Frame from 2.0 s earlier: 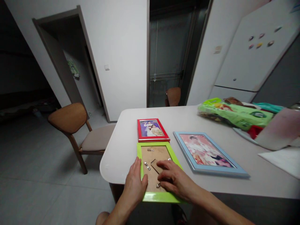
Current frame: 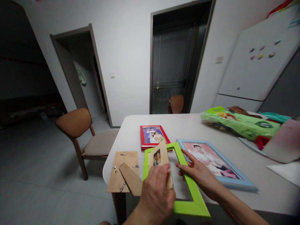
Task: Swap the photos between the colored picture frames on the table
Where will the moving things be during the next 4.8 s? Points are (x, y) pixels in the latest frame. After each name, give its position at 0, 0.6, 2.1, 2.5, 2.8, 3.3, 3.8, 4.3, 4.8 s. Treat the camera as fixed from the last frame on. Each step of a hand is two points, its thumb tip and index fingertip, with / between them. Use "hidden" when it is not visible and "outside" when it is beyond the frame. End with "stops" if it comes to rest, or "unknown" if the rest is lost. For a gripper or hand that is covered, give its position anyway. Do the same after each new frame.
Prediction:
blue photo of a woman with cream printed back: (161, 164) (143, 178) (148, 163) (177, 179) (176, 180) (172, 178) stops
left hand: (168, 187)/(170, 165) (128, 189)/(127, 175) (142, 170)/(144, 164) (156, 187)/(150, 168) (163, 205)/(158, 181) unknown
right hand: (178, 164)/(180, 150) (182, 171)/(179, 164) (160, 164)/(156, 163) (186, 167)/(180, 160) (182, 169)/(174, 160) (176, 166)/(166, 161) (175, 163)/(177, 163) (136, 180)/(136, 169) (136, 182)/(132, 164)

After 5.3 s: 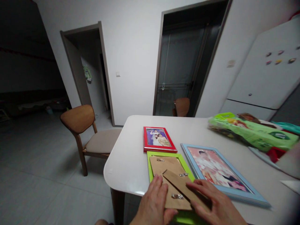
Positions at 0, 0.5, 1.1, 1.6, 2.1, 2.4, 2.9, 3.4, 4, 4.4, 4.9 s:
lime green picture frame: (173, 184) (175, 182) (176, 181) (177, 183) (175, 184) (174, 184) (174, 185) (172, 184) (174, 186) (175, 186) (193, 168)
larger brown backing board with stand: (172, 181) (172, 181) (173, 181) (174, 182) (172, 181) (172, 181) (170, 173) (169, 185) (169, 183) (173, 180) hidden
left hand: (172, 214)/(168, 186) (175, 216)/(168, 191) outside/(168, 203) outside/(168, 202) outside/(167, 205) outside/(168, 205) outside/(167, 201) outside/(165, 203) outside/(165, 197) outside/(186, 199) (206, 199)/(197, 191)
right hand: (191, 199)/(184, 185) (189, 200)/(183, 187) (185, 173)/(183, 177) (188, 179)/(186, 184) (179, 205)/(170, 203) (186, 215)/(174, 210) (161, 183)/(157, 183) (162, 165)/(160, 163) (163, 156)/(164, 158) (182, 170)/(180, 170) (194, 181)/(182, 171)

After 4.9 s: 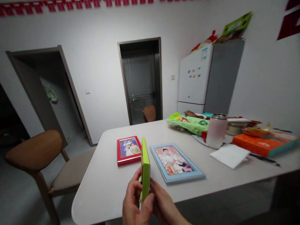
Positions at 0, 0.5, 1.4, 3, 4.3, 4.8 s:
lime green picture frame: (145, 170) (176, 152) (170, 158) (171, 168) stops
blue photo of a woman with cream printed back: hidden (176, 151) (167, 157) (170, 166) stops
red picture frame: (130, 149) (130, 149) (130, 148) (131, 199) (128, 201) (129, 201)
left hand: (150, 194)/(146, 190) (171, 162)/(159, 151) (135, 163)/(134, 153) (111, 206)/(110, 187) stops
right hand: (152, 181)/(145, 175) (187, 155)/(187, 149) (166, 152)/(164, 147) outside/(108, 221) (131, 224)/outside (118, 194)/(118, 192)

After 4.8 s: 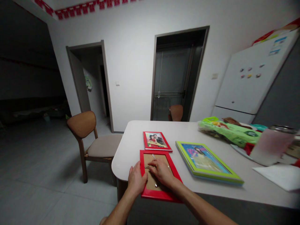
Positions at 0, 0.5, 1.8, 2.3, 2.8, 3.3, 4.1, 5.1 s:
red picture frame: (160, 174) (161, 174) (165, 176) (165, 176) (165, 176) (169, 172) (170, 172) (167, 174)
smaller brown backing board with stand: (158, 173) (157, 172) (157, 168) (130, 166) stops
purple wedding photo with cream printed back: hidden hidden hidden (163, 171) (161, 173) (167, 170) (143, 167) (144, 169)
left hand: (145, 172)/(142, 161) (146, 173)/(143, 161) (154, 183)/(148, 161) (118, 181)/(124, 164) (121, 184)/(124, 165) (170, 187)/(160, 165) (132, 171)/(129, 162) (144, 185)/(142, 171)
right hand: (150, 167)/(148, 166) (155, 157)/(154, 158) (159, 166)/(157, 162) (132, 167)/(133, 164) (162, 164)/(162, 159) (176, 163)/(177, 154) (179, 164)/(177, 157) (155, 169)/(151, 162)

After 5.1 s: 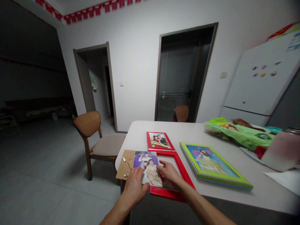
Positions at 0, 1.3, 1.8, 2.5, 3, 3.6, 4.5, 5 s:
smaller brown backing board with stand: (127, 164) (127, 164) (127, 164) (127, 164) (127, 164) (133, 162) (169, 170) (167, 170)
purple wedding photo with cream printed back: (147, 168) (171, 171) (170, 170) (169, 171) (167, 172) (169, 172) hidden hidden
left hand: (147, 183)/(145, 170) (161, 183)/(159, 168) (164, 190)/(158, 171) (167, 189)/(162, 177) (153, 190)/(148, 169) (130, 179)/(130, 166) (165, 187)/(164, 182) (170, 201)/(163, 179)
right hand: (158, 168)/(155, 162) (177, 164)/(170, 157) (176, 162)/(170, 158) (172, 160)/(176, 164) (167, 161)/(167, 160) (141, 175)/(139, 161) (180, 185)/(175, 176) (177, 176)/(173, 172)

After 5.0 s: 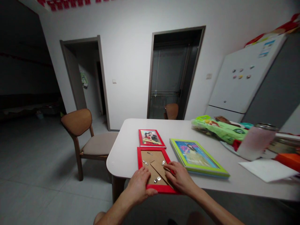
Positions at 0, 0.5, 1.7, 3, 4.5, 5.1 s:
red picture frame: (155, 168) (157, 169) (157, 168) (156, 171) (154, 157) (155, 159)
left hand: (159, 195)/(153, 175) (157, 194)/(153, 176) (156, 195)/(152, 177) (155, 201)/(150, 175) (141, 165)/(137, 155) (141, 177)/(138, 163)
right hand: (166, 171)/(163, 168) (166, 165)/(165, 168) (160, 181)/(153, 178) (150, 152)/(152, 154) (166, 158)/(166, 152) (169, 162)/(168, 153)

